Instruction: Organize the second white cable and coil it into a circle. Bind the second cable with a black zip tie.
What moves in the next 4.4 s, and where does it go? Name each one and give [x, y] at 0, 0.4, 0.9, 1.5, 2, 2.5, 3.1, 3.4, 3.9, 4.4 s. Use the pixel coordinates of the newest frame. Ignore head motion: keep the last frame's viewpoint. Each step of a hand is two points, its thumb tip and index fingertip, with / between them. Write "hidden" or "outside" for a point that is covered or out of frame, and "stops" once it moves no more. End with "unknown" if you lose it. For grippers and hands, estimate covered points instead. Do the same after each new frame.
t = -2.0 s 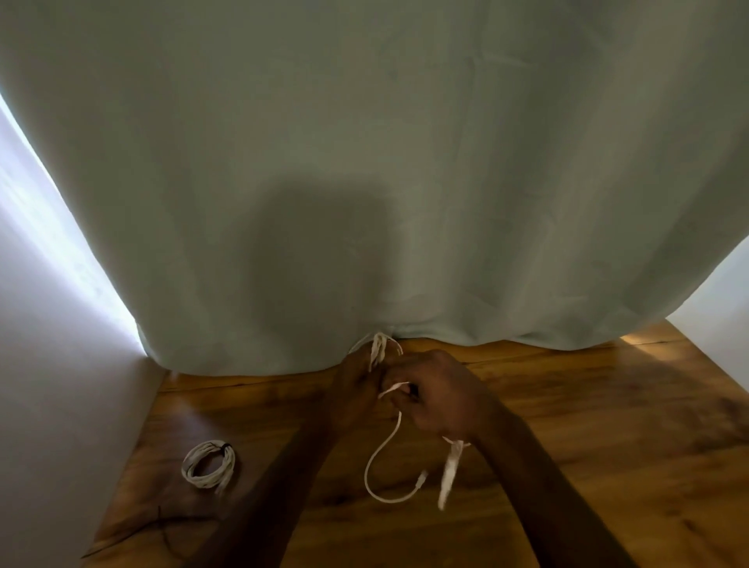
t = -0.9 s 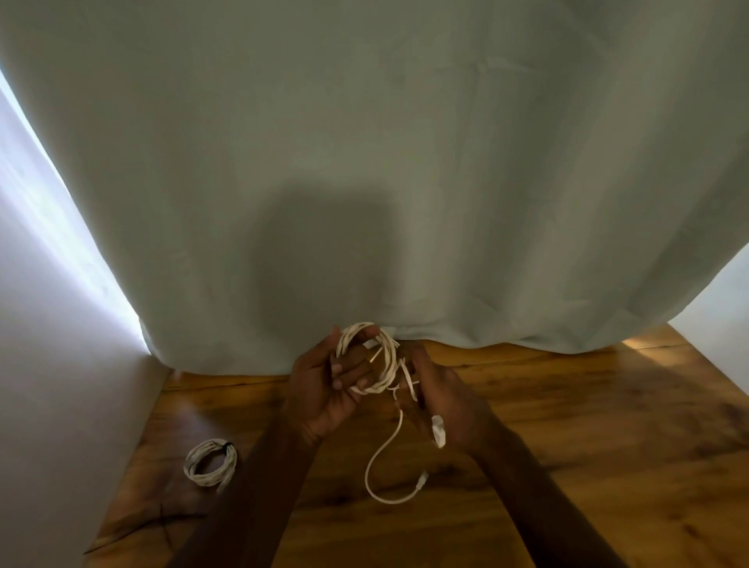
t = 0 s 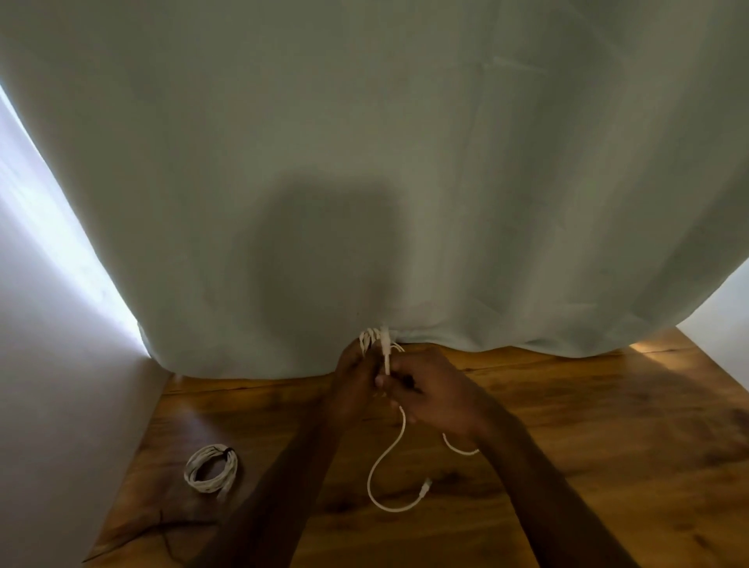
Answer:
white coiled cable: [377, 351] [391, 401] [369, 429] [341, 452] [268, 460] [211, 497] outside outside outside outside
left hand: [384, 340]/[397, 358] [384, 378]/[397, 403] [369, 395]/[377, 419] [334, 409]/[332, 435] [247, 422]/[278, 447] [186, 453]/[223, 470] [79, 563]/[97, 564] [80, 561]/[100, 560] [78, 564]/[96, 560] [75, 560]/[88, 567]
right hand: [377, 378]/[381, 395] [375, 380]/[375, 364] [381, 365]/[378, 402] [328, 385]/[333, 421] [282, 391]/[280, 422] [215, 437]/[213, 478] [191, 529]/[196, 521] [190, 555]/[196, 555] [189, 559]/[189, 564] [213, 530]/[211, 515]

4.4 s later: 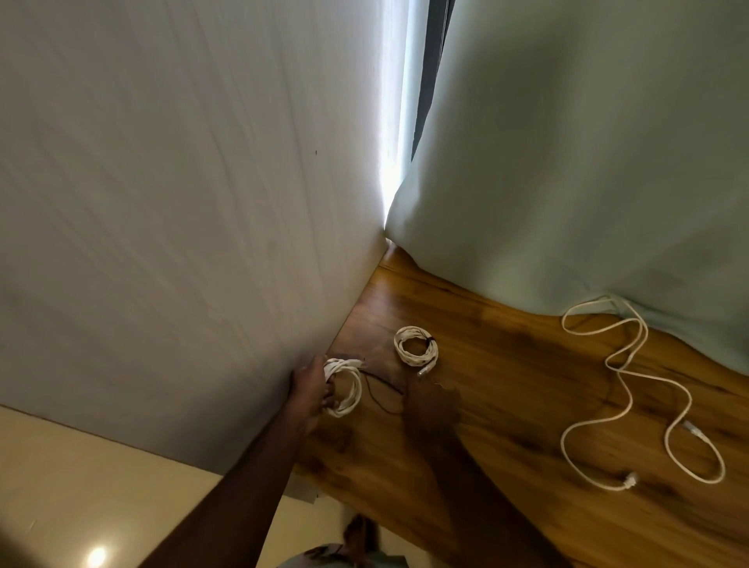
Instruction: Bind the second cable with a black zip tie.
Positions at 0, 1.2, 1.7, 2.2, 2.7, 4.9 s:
white coiled cable: [342, 386] [425, 357] [499, 358] [543, 336] [576, 334] [610, 315]
black zip tie: [379, 378] [454, 315] [524, 324] [565, 336] [607, 346] [614, 324]
left hand: [324, 363]/[335, 374] [440, 324]/[431, 342] [516, 339]/[517, 346] [553, 328]/[551, 336] [589, 325]/[591, 335] [605, 286]/[610, 295]
right hand: [413, 398]/[409, 385] [451, 340]/[460, 338] [517, 356]/[530, 351] [582, 374]/[604, 370] [603, 340]/[616, 337] [628, 317]/[621, 303]

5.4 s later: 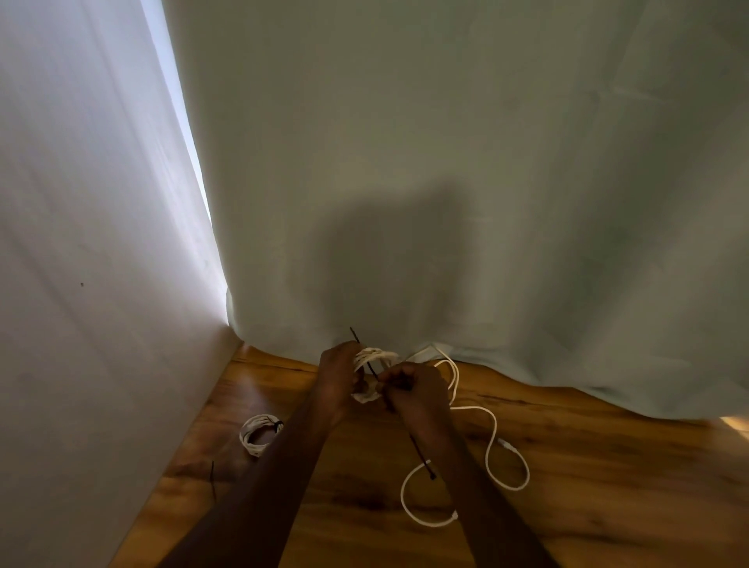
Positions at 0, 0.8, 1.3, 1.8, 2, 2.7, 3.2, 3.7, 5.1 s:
white coiled cable: [372, 372] [385, 387] [390, 390] [402, 416] [419, 431] [428, 425] [431, 432] [441, 436] [448, 442]
black zip tie: [385, 398] [377, 361] [383, 368] [399, 373] [426, 395] [442, 393] [446, 394] [468, 402] [458, 427]
left hand: [362, 353]/[370, 357] [374, 367]/[384, 377] [379, 367]/[388, 380] [396, 381]/[404, 389] [414, 396]/[422, 408] [440, 390]/[446, 393] [438, 399]/[445, 403] [444, 406]/[452, 412] [463, 410]/[470, 415]
right hand: [384, 387]/[378, 375] [398, 393]/[400, 388] [413, 407]/[404, 402] [422, 398]/[413, 392] [430, 378]/[424, 375] [443, 377]/[443, 372] [463, 376]/[468, 357] [493, 386]/[495, 380] [471, 397]/[464, 385]

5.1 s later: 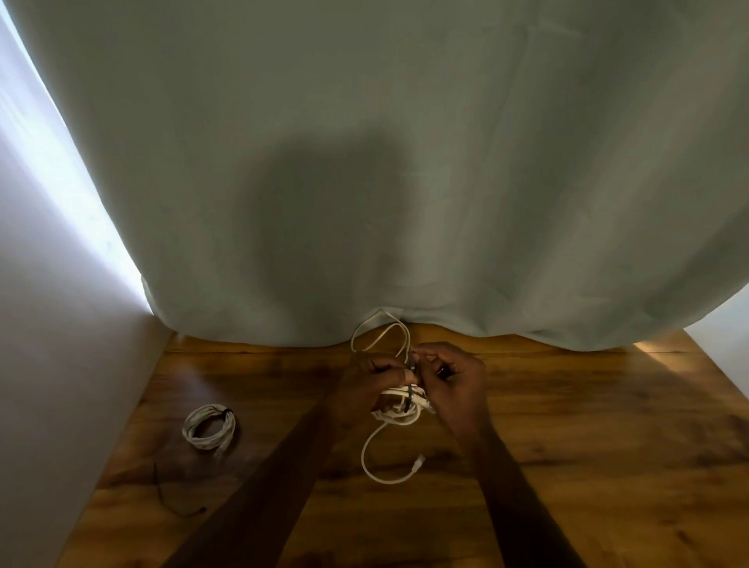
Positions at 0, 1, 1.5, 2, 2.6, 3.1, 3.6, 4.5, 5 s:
white coiled cable: [400, 405] [400, 403] [397, 409] [394, 419] [399, 418] [397, 413] [394, 403] [404, 400] [398, 398]
black zip tie: [410, 389] [407, 387] [402, 390] [399, 396] [398, 396] [400, 391] [404, 355] [417, 338] [418, 333]
left hand: [412, 372]/[419, 376] [406, 371]/[415, 375] [404, 372]/[410, 384] [407, 381]/[408, 395] [408, 378]/[415, 397] [413, 374]/[416, 386] [405, 368]/[410, 378] [400, 365]/[412, 362] [415, 383]/[406, 376]
right hand: [420, 357]/[412, 347] [418, 356]/[410, 343] [414, 355]/[407, 345] [410, 365]/[404, 351] [415, 375]/[409, 352] [413, 358]/[408, 359] [431, 333]/[434, 321] [422, 328]/[417, 324] [422, 322]/[415, 324]

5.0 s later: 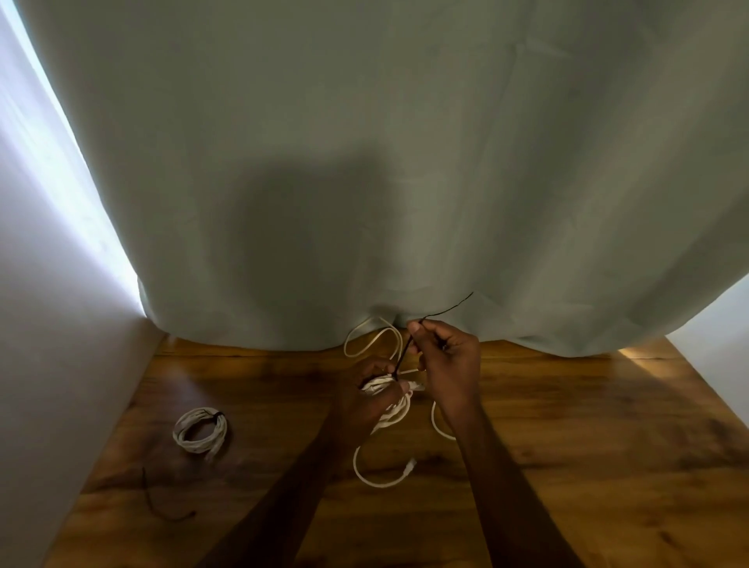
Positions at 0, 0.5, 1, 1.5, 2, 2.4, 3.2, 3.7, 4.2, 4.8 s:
white coiled cable: [391, 399] [389, 396] [394, 397] [399, 383] [396, 375] [396, 396] [395, 399] [381, 392] [388, 381] [391, 392]
black zip tie: [411, 336] [411, 333] [404, 348] [415, 319] [421, 317] [419, 324] [389, 373] [376, 382] [384, 371] [399, 372]
left hand: [407, 385]/[399, 378] [393, 376]/[396, 376] [394, 367]/[397, 372] [406, 369]/[411, 364] [405, 361]/[418, 363] [392, 369]/[397, 371] [386, 360]/[392, 364] [373, 360]/[379, 369] [380, 351]/[384, 360] [389, 362]/[401, 364]
right hand: [415, 325]/[408, 327] [418, 323]/[409, 324] [405, 337]/[399, 345] [415, 337]/[407, 354] [421, 335]/[411, 346] [414, 330]/[407, 339] [390, 378]/[386, 362] [387, 383]/[379, 383] [385, 380]/[376, 380] [407, 362]/[404, 354]

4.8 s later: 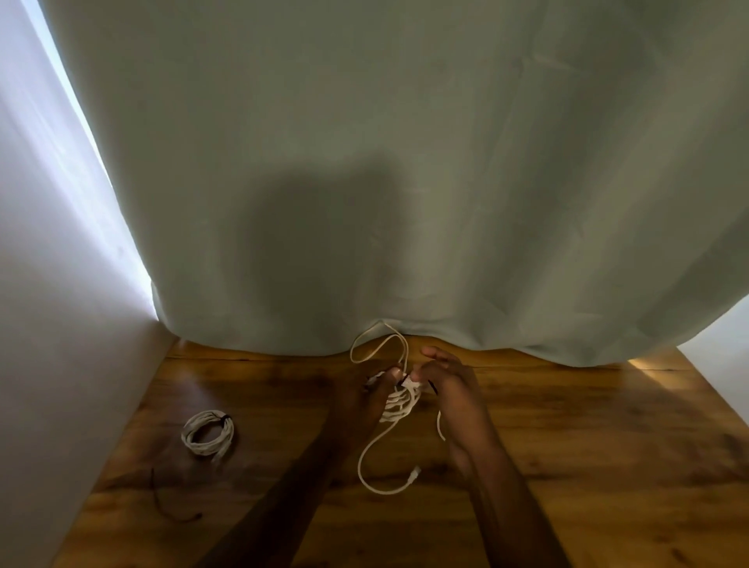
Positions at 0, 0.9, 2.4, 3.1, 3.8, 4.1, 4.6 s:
white coiled cable: [397, 398] [399, 407] [394, 381] [402, 400] [407, 403] [400, 396] [402, 398]
black zip tie: [405, 378] [394, 381] [393, 370] [405, 368] [416, 362] [415, 369] [415, 377]
left hand: [395, 368]/[406, 371] [394, 369]/[398, 377] [386, 362]/[395, 363] [401, 373]/[407, 358] [410, 374]/[413, 370] [405, 375]/[404, 362] [409, 384]/[412, 359]
right hand: [412, 369]/[409, 360] [408, 361]/[398, 346] [395, 385]/[393, 379] [412, 364]/[403, 371] [421, 349]/[426, 338] [427, 352]/[427, 339] [431, 377]/[424, 370]

